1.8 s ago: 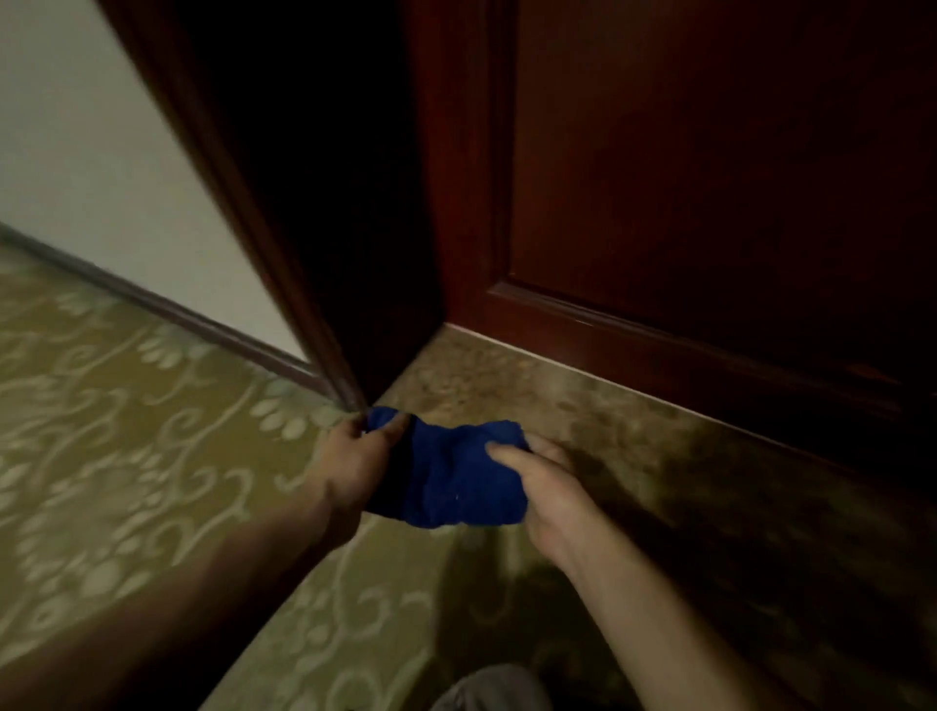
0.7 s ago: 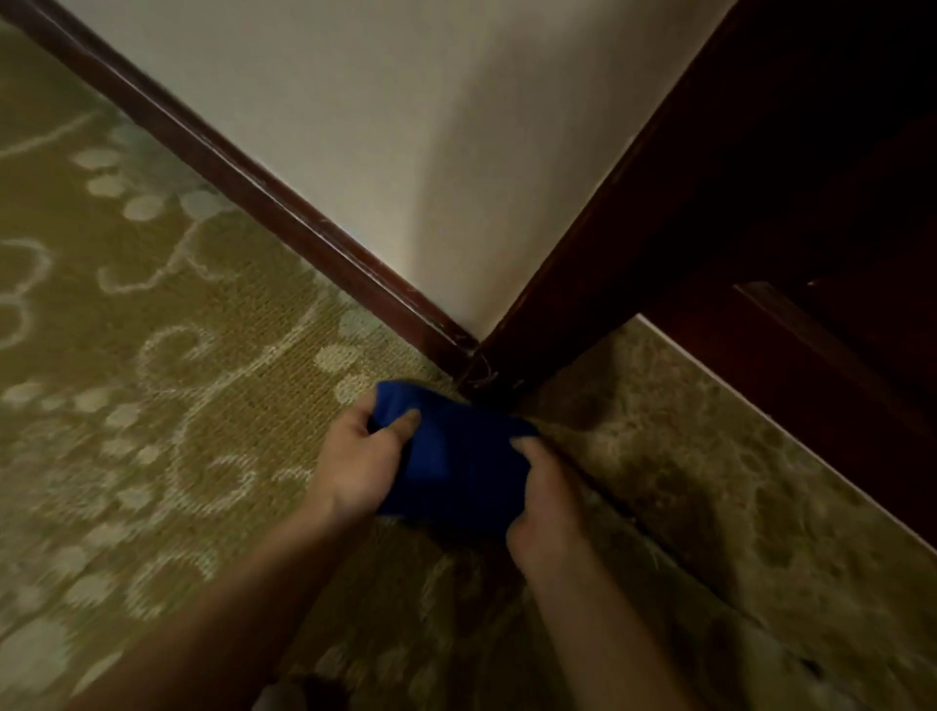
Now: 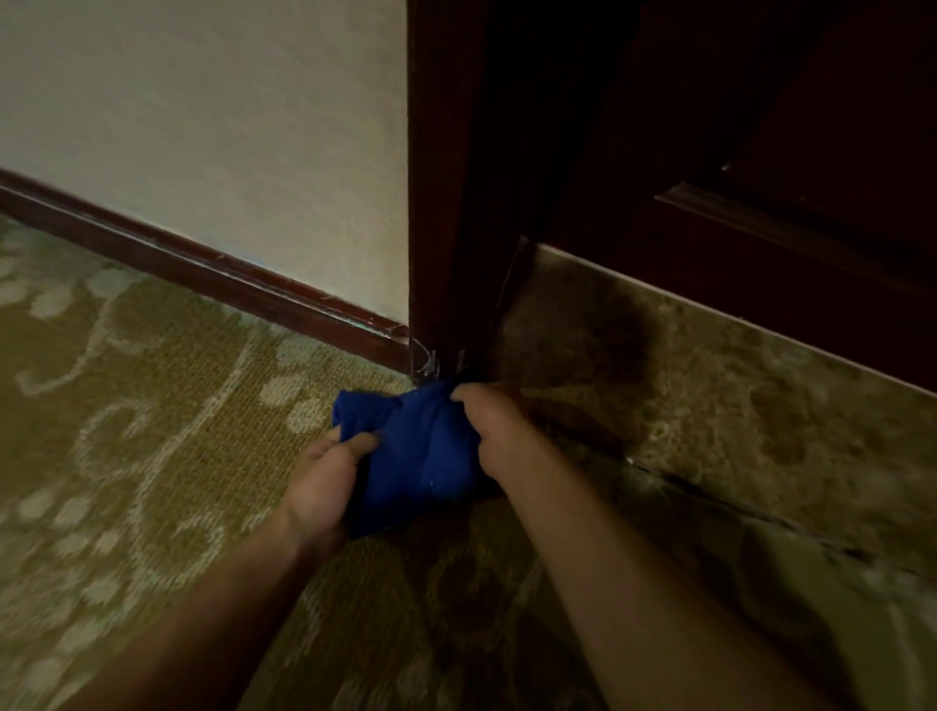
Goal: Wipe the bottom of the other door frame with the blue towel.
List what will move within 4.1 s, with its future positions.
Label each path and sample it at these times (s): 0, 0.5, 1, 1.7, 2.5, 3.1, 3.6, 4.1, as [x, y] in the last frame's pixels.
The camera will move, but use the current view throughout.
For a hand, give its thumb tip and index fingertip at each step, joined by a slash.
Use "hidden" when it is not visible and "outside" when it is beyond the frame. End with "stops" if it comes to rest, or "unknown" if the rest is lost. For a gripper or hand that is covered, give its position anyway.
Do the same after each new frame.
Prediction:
blue towel: [417, 453] [414, 444] [426, 445] [499, 398] [431, 438] [246, 496] [313, 482] [167, 487]
left hand: [381, 435]/[399, 421] [389, 435]/[409, 423] [403, 442]/[418, 430] [423, 326]/[443, 322] [406, 390]/[425, 372] [126, 475]/[169, 425] [198, 446]/[215, 448] [124, 395]/[173, 378]
right hand: [438, 388]/[453, 392] [457, 376]/[468, 364] [465, 363]/[460, 368] [533, 357]/[540, 354] [466, 376]/[468, 372] [335, 407]/[366, 382] [354, 412]/[403, 408] [146, 482]/[196, 415]

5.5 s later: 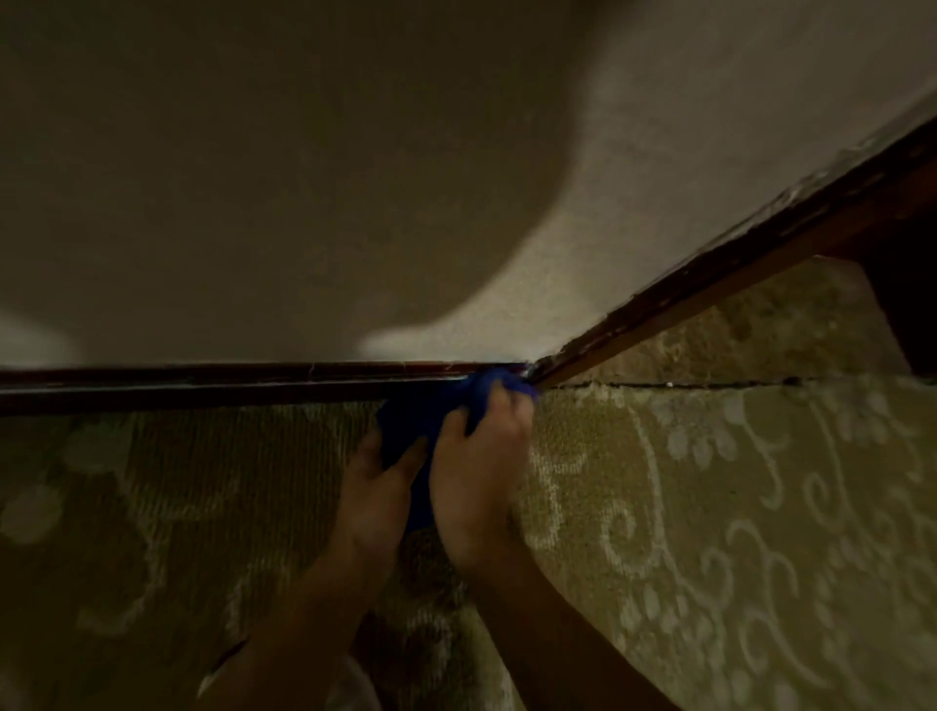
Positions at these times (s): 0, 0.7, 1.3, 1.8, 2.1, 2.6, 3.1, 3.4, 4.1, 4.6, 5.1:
blue towel: [435, 418] [449, 439] [398, 443] [397, 448] [361, 454] [302, 443] [331, 448] [184, 443] [91, 518] [255, 472] [297, 449]
left hand: [422, 439]/[423, 407] [423, 435]/[417, 408] [384, 448]/[384, 422] [334, 434]/[331, 407] [317, 423]/[318, 402] [268, 437]/[277, 415] [280, 442]/[281, 415] [198, 471]/[214, 445] outside [151, 403]/[161, 377] [189, 401]/[179, 367]
right hand: [466, 398]/[485, 368] [523, 390]/[530, 371] [434, 391]/[438, 370] [475, 395]/[482, 390] [415, 417]/[416, 396] [326, 391]/[325, 372] [384, 386]/[383, 376] [194, 423]/[181, 406] [189, 466]/[198, 447] [288, 479]/[304, 450] [366, 424]/[370, 398]

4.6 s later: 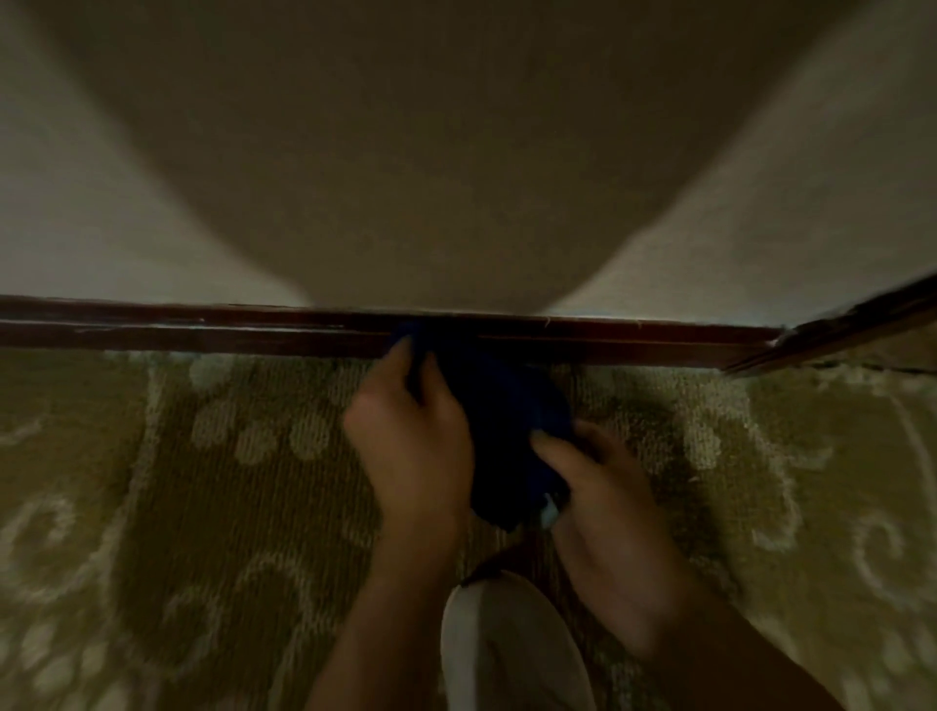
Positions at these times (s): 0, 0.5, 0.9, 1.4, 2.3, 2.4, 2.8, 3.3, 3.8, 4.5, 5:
blue towel: [498, 421] [536, 403] [531, 388] [357, 372] [304, 361] [299, 349] [218, 443] [214, 404] [162, 404] [120, 384] [39, 378]
left hand: [420, 346]/[422, 324] [452, 346]/[437, 316] [485, 356]/[468, 321] [256, 342]/[260, 324] [217, 340]/[206, 308] [225, 340]/[213, 312] [120, 423]/[137, 385] [120, 379]/[136, 350] [103, 397]/[105, 368] [15, 359]/[14, 343] outside
right hand: [526, 431]/[531, 406] [601, 384]/[599, 359] [557, 380]/[537, 375] [386, 350]/[380, 330] [340, 348]/[342, 328] [329, 341]/[320, 322] [279, 394]/[275, 373] [283, 354]/[297, 343] [208, 327]/[204, 343] [153, 338]/[214, 327] [97, 375]/[116, 341]

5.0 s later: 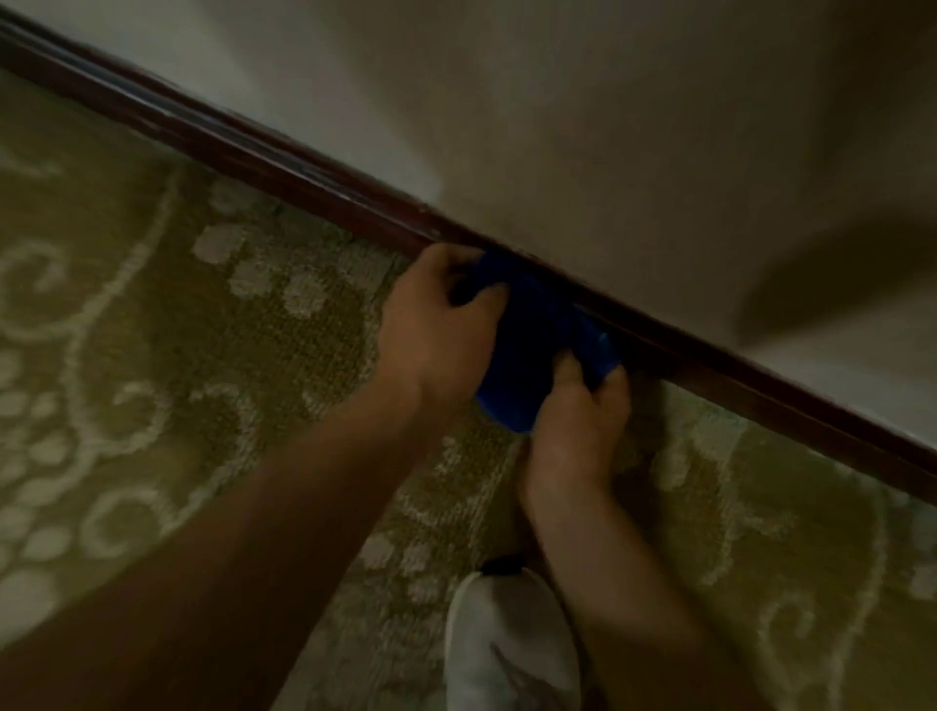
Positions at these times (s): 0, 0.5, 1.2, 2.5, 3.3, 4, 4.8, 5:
blue towel: [530, 340] [446, 331] [503, 360] [480, 331] [285, 254] [161, 236] [249, 213] [172, 188]
left hand: [500, 275]/[497, 258] [398, 234]/[392, 217] [429, 285]/[423, 272] [447, 306]/[448, 291] [247, 244]/[252, 233] [57, 156]/[84, 148] [169, 154]/[188, 144] [128, 157]/[148, 146]
right hand: [561, 351]/[581, 323] [497, 337]/[506, 339] [610, 357]/[622, 347] [560, 300]/[583, 287] [326, 196]/[325, 179] [256, 250]/[259, 236] [352, 192]/[360, 198] [240, 136]/[248, 139]

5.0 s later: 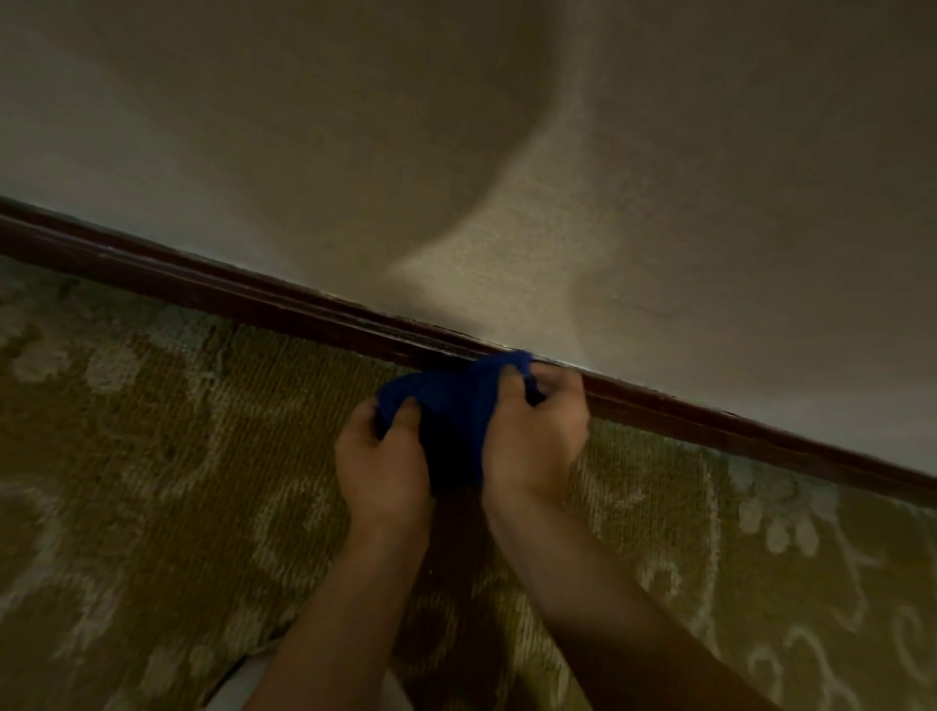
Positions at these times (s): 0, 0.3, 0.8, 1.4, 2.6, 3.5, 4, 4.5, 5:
blue towel: [454, 415] [482, 422] [408, 417] [469, 416] [594, 435] [340, 377] [188, 461] outside [89, 315]
left hand: [417, 397]/[408, 377] [428, 392]/[435, 380] [336, 381]/[328, 369] [408, 337]/[412, 331] [526, 395]/[524, 377] [238, 318]/[259, 303] [55, 444]/[74, 415] outside outside
right hand: [517, 366]/[521, 367] [541, 377]/[547, 380] [477, 371]/[481, 377] [523, 431]/[530, 419] [664, 417]/[654, 400] [395, 361]/[408, 344] [268, 420]/[275, 396] [109, 432]/[132, 430] [185, 322]/[226, 313]

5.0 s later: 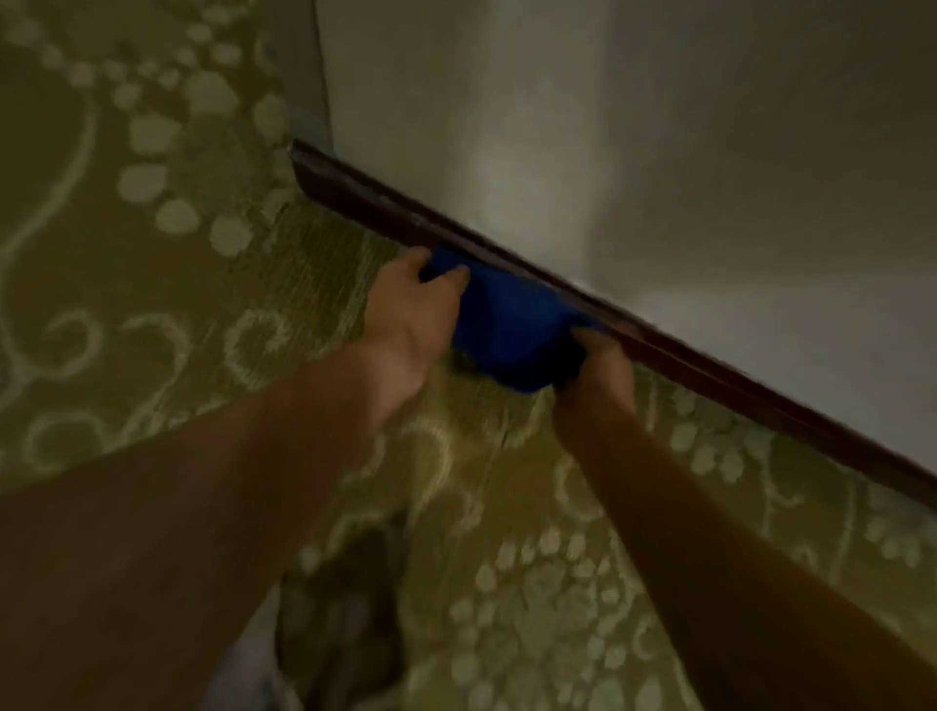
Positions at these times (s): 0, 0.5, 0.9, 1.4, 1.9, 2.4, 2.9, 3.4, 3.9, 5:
blue towel: [512, 323] [495, 319] [533, 331] [484, 316] [444, 288] [362, 247] [324, 222] [377, 235] [491, 287] [485, 298]
left hand: [465, 266]/[458, 260] [471, 275]/[480, 262] [475, 295]/[491, 289] [437, 295]/[435, 281] [372, 245]/[374, 229] [287, 200]/[295, 190] [231, 124]/[229, 126] [289, 145]/[297, 145] [499, 290]/[497, 252] [439, 264]/[442, 261]
right hand: [565, 335]/[568, 322] [547, 323]/[548, 313] [608, 325]/[613, 318] [546, 289]/[557, 281] [510, 270]/[507, 272] [435, 220]/[459, 237] [365, 231]/[367, 230] [410, 246]/[420, 245] [556, 293]/[568, 293] [556, 288]/[541, 272]

